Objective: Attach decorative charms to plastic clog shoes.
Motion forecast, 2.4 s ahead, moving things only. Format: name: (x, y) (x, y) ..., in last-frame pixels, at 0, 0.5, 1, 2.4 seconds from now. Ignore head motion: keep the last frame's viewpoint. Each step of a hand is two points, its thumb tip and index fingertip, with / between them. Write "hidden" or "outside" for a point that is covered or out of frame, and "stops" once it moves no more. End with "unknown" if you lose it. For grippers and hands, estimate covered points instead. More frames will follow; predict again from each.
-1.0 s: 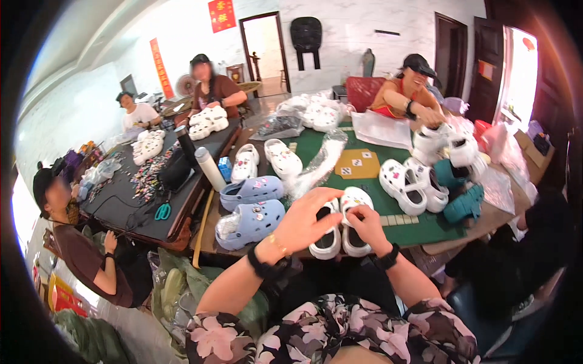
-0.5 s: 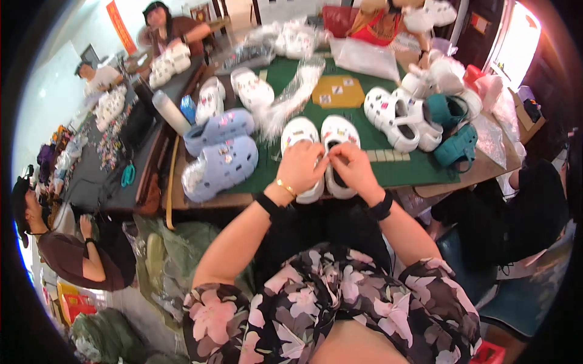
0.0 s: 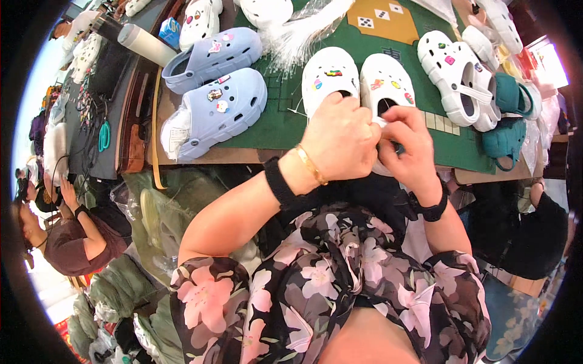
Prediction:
white clog with charms: (331, 96) (331, 96) (345, 113) hidden
light blue clog with stuffing: (215, 114) (215, 114) (221, 109) (402, 111)
light blue clog: (213, 58) (213, 58) (217, 63) (332, 87)
left hand: (365, 141)/(362, 139) (178, 109)/(175, 71) (192, 91)/(191, 87) (352, 145)/(362, 117)
right hand: (386, 140)/(386, 133) (374, 149)/(378, 94) (394, 123)/(394, 113) (419, 166)/(421, 127)

